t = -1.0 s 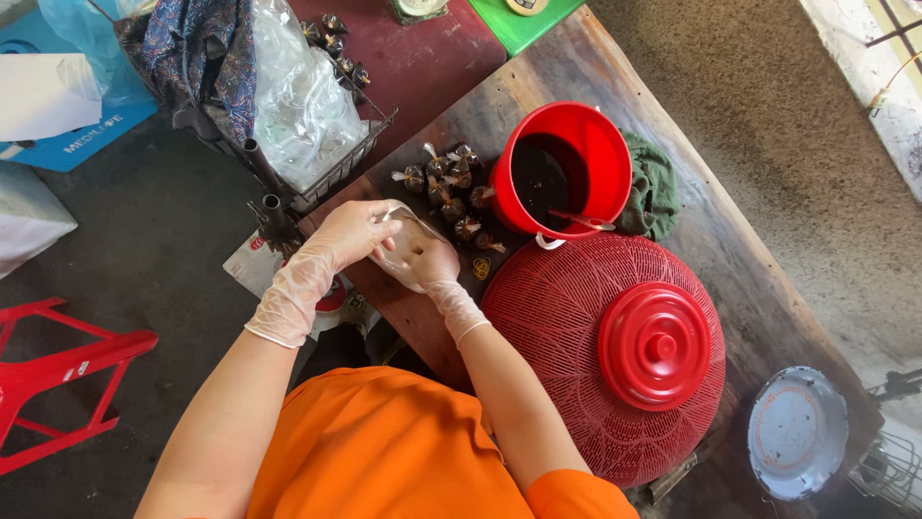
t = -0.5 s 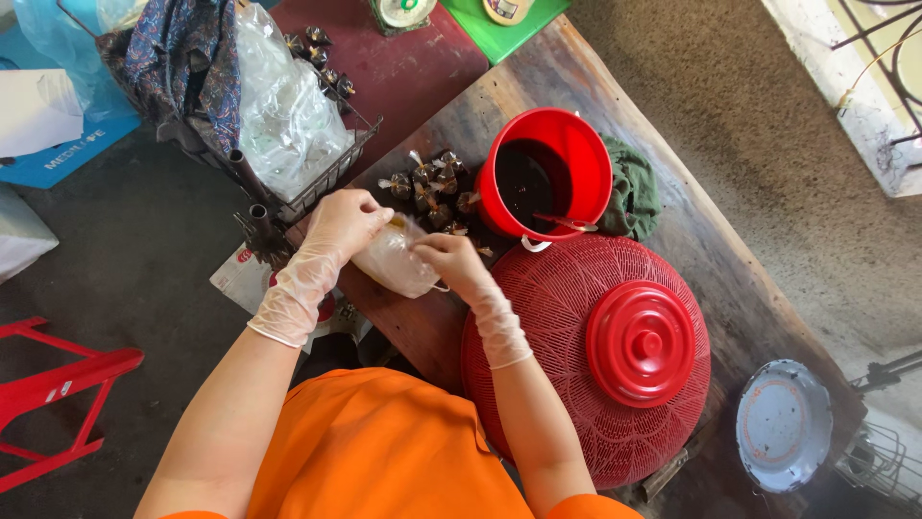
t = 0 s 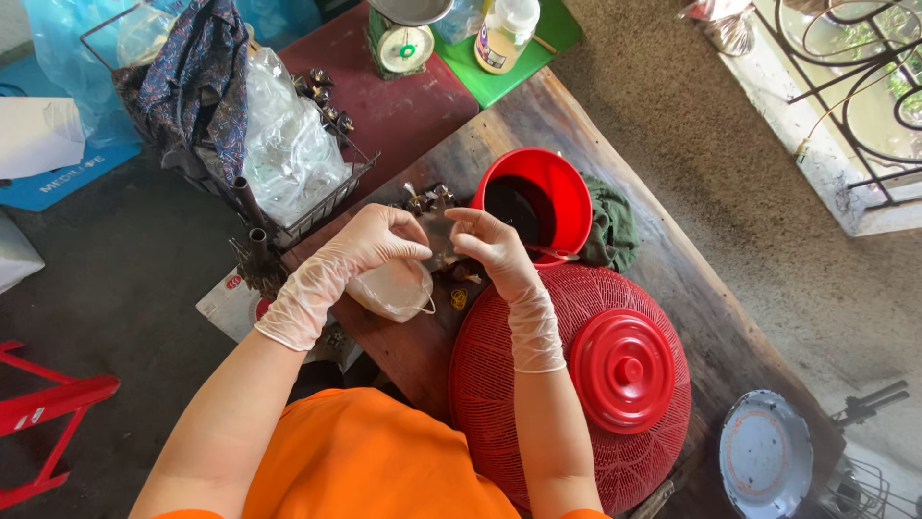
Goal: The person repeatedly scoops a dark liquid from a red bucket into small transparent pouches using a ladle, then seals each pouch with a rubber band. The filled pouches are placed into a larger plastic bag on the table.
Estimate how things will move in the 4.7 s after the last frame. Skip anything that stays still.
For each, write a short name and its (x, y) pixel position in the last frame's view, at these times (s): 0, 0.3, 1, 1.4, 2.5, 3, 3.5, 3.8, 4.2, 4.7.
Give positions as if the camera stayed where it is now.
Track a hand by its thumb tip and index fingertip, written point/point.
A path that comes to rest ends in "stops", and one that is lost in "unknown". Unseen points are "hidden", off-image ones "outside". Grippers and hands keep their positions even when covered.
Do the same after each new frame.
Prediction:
small transparent pouch: (438, 238) (443, 236) (451, 250) (465, 235) (493, 229) (512, 190) (508, 209) (503, 195) (528, 215) (521, 213)
left hand: (426, 256)/(422, 247) (433, 242)/(427, 246) (459, 232)/(459, 237) (466, 222)/(470, 228) (529, 202)/(519, 197) (502, 183)/(490, 161) (485, 201)/(494, 208) (505, 209)/(507, 207) (512, 213)/(515, 207) (504, 191)/(518, 182)
right hand: (456, 233)/(447, 221) (452, 220)/(457, 239) (476, 209)/(475, 229) (489, 220)/(489, 217) (534, 212)/(528, 221) (520, 200)/(522, 183) (518, 223)/(517, 217) (518, 211)/(541, 200) (529, 237)/(540, 202) (498, 233)/(484, 237)

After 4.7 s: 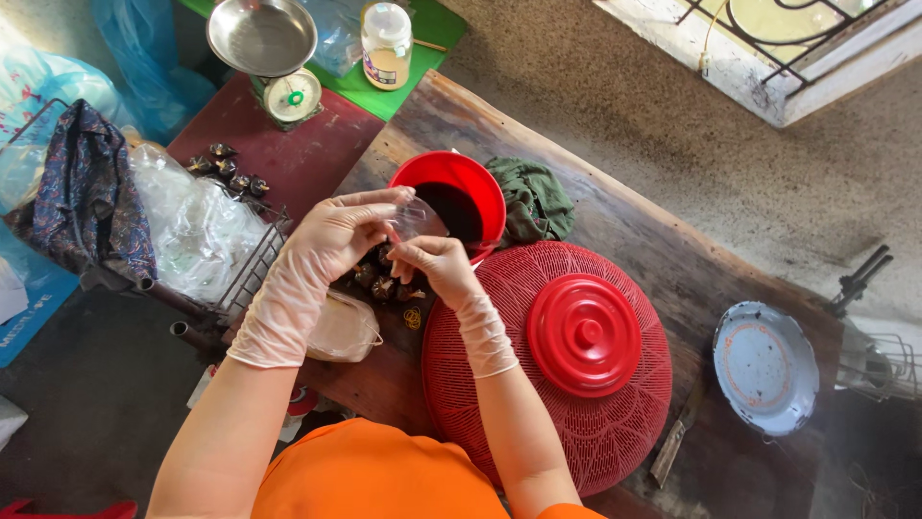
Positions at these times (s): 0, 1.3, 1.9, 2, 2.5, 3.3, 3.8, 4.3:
small transparent pouch: (413, 222) (361, 227) (384, 225) (386, 219) (399, 210) (409, 199) (443, 212) (450, 203)
metal ladle: hidden (457, 220) (468, 219) (477, 201) (477, 202) (485, 225) (505, 211) (497, 201)
left hand: (386, 208)/(398, 194) (353, 209)/(359, 207) (379, 213)/(385, 212) (381, 213)/(387, 209) (402, 213)/(400, 204) (411, 213)/(411, 188) (450, 224)/(453, 206) (453, 218)/(455, 200)
right hand: (399, 249)/(391, 256) (455, 218)/(463, 219) (480, 221)/(488, 225) (491, 216)/(497, 212) (490, 230)/(494, 216) (549, 226)/(539, 219) (579, 223)/(569, 212) (536, 255)/(540, 232)

